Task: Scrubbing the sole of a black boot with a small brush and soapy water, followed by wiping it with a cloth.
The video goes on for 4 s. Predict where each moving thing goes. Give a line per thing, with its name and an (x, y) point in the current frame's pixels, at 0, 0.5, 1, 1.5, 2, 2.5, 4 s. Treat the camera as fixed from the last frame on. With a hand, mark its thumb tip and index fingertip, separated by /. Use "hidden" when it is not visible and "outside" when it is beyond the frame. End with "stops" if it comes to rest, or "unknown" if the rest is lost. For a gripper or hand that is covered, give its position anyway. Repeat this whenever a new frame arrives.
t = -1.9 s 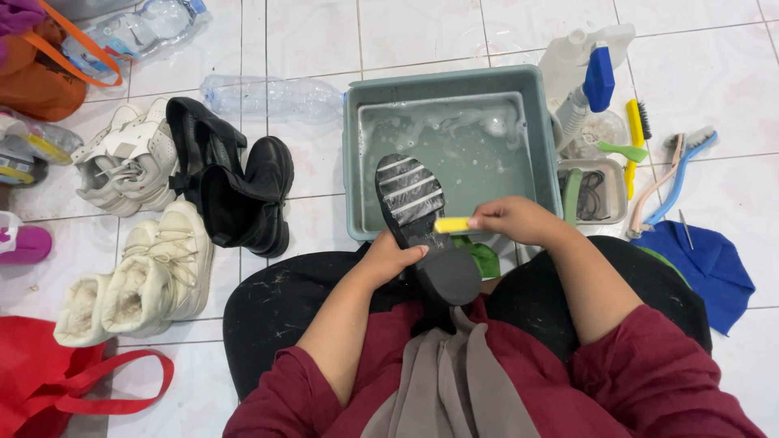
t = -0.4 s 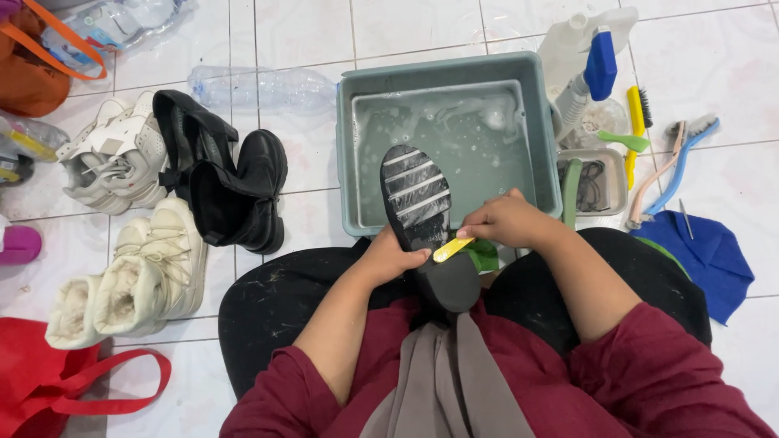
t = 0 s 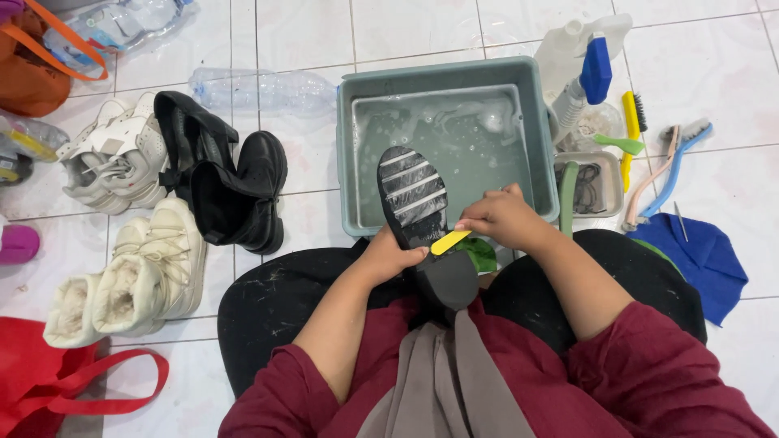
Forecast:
small yellow long-handled brush: (463, 234) (460, 243) (472, 238) (482, 232) (470, 234) (452, 225) (459, 240)
left hand: (428, 250)/(414, 215) (419, 226)/(409, 212) (419, 224)/(415, 205) (417, 226)/(416, 207) (413, 219)/(410, 205) (407, 208)/(407, 203) (422, 226)/(414, 214)
right hand: (457, 225)/(469, 231) (452, 237)/(464, 236) (468, 228)/(481, 237) (477, 221)/(486, 231) (463, 227)/(479, 231) (446, 222)/(468, 228) (452, 215)/(468, 229)

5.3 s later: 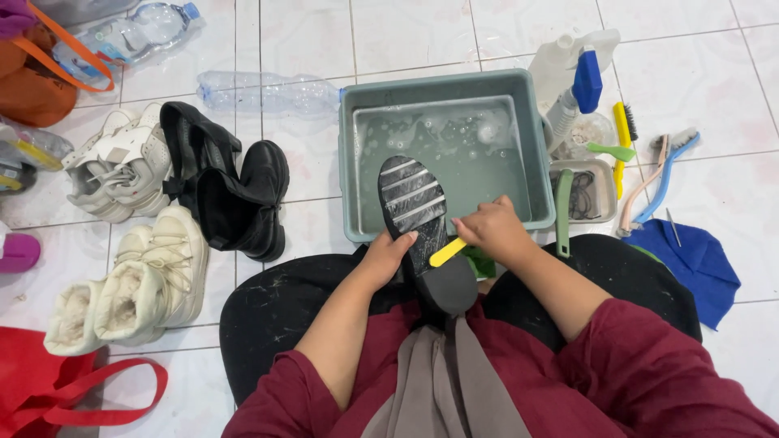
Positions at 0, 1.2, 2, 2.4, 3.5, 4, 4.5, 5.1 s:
small yellow long-handled brush: (461, 242) (524, 187) (600, 201) (612, 162) (458, 205) (442, 212) (471, 202) (471, 199)
right hand: (455, 219)/(469, 234) (539, 190)/(525, 186) (616, 208)/(609, 196) (623, 161)/(632, 180) (469, 194)/(476, 222) (457, 198)/(465, 228) (484, 191)/(486, 224) (482, 189)/(486, 208)

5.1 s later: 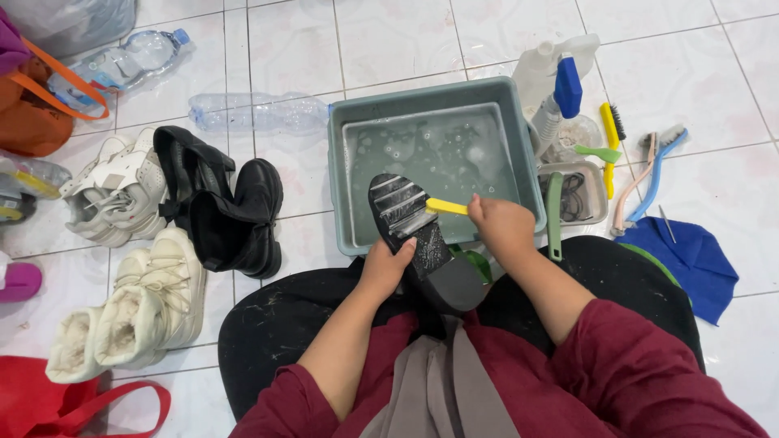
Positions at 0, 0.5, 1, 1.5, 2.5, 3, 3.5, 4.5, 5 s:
small yellow long-handled brush: (466, 209) (436, 227) (461, 201) (455, 211) (460, 197) (438, 206) (432, 204) (442, 219) (470, 202)
left hand: (410, 240)/(405, 232) (413, 244)/(407, 235) (420, 245)/(405, 233) (427, 248)/(410, 240) (435, 255)/(414, 246) (434, 255)/(415, 246) (442, 268)/(421, 248) (431, 268)/(420, 252) (425, 260)/(418, 247)
right hand: (476, 199)/(482, 218) (445, 211)/(452, 230) (475, 188)/(478, 220) (465, 199)/(471, 228) (472, 186)/(474, 215) (448, 195)/(457, 218) (444, 190)/(451, 221) (451, 202)/(459, 227) (481, 190)/(488, 216)

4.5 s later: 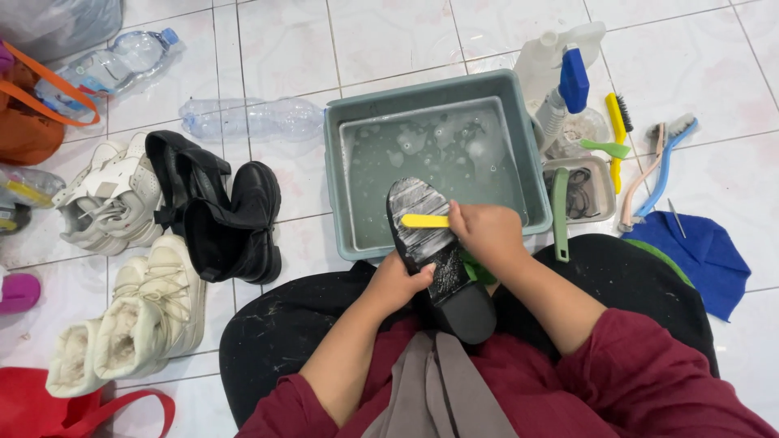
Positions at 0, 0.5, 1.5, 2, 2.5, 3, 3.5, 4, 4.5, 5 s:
black lace-up ankle boot with buckle: (436, 259) (438, 255) (433, 258) (434, 257) (428, 255) (430, 257) (429, 256) (429, 255) (428, 256) (415, 253)
small yellow long-handled brush: (447, 221) (476, 202) (476, 223) (474, 229) (437, 247) (462, 233) (475, 225) (480, 222) (471, 226) (505, 191)
left hand: (437, 272)/(426, 255) (432, 263)/(423, 249) (426, 262)/(420, 244) (431, 265)/(417, 244) (434, 275)/(416, 244) (431, 274)/(416, 243) (431, 272)/(417, 241) (431, 274)/(416, 242) (430, 273)/(414, 240) (404, 240)/(399, 231)
right hand: (455, 204)/(465, 229) (486, 190)/(495, 216) (478, 203)/(487, 214) (465, 232)/(485, 225) (427, 257)/(454, 245) (452, 247)/(476, 218) (466, 236)/(490, 210) (472, 232)/(496, 207) (458, 237)/(484, 212) (513, 198)/(518, 193)

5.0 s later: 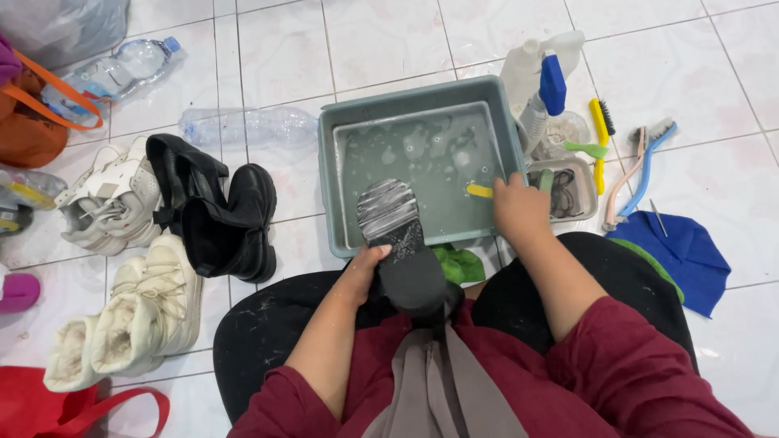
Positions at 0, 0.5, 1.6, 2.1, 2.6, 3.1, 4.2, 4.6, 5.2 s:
black lace-up ankle boot with buckle: (404, 253) (372, 268) (419, 123) (394, 168) (345, 177) (349, 163) (354, 179) stops
small yellow long-handled brush: (492, 193) (558, 179) (590, 220) stops
left hand: (393, 240)/(389, 232) (363, 208)/(362, 204) (296, 157)/(294, 146) (361, 183)/(338, 161) (345, 188)/(300, 181) (365, 156)/(302, 165) (332, 190)/(314, 185) (319, 195)/(320, 176) (314, 196)/(316, 174)
right hand: (499, 200)/(504, 195) (572, 179)/(565, 179) (480, 212)/(514, 134) (436, 209)/(459, 175) (474, 159)/(482, 170) (401, 119)/(390, 139) (438, 164)/(427, 181) (460, 189)/(462, 189) (473, 206)/(472, 224)

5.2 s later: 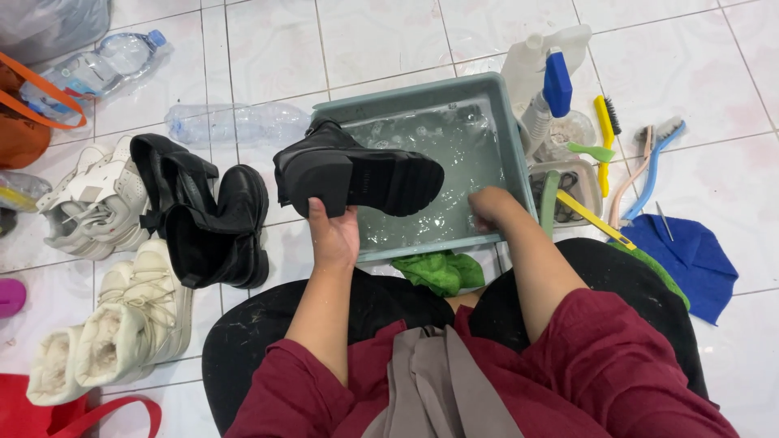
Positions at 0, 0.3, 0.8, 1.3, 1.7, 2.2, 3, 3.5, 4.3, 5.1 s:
black lace-up ankle boot with buckle: (353, 174) (356, 174) (358, 170) (359, 157) (365, 177) (360, 179) (360, 177) (363, 184) (314, 168) (318, 123)
green cloth: (439, 270) (439, 270) (439, 270) (439, 270) (439, 270) (439, 270) (439, 270) (439, 270) (412, 263) (412, 245)
left hand: (312, 195)/(313, 171) (347, 191)/(316, 175) (342, 192)/(308, 169) (367, 236)/(319, 156) (338, 206)/(349, 205) (344, 210)/(337, 205) (345, 212)/(343, 204) (329, 207)/(348, 207) (281, 199)/(319, 190) (303, 200)/(339, 179)
right hand: (476, 201)/(475, 220) (421, 155)/(410, 171) (454, 158)/(453, 159) (459, 154)/(442, 163) (461, 147)/(470, 126) (449, 145)/(458, 123) (447, 151)/(456, 128) (449, 156)/(456, 132) (425, 284)/(419, 281) (391, 244)/(403, 193)

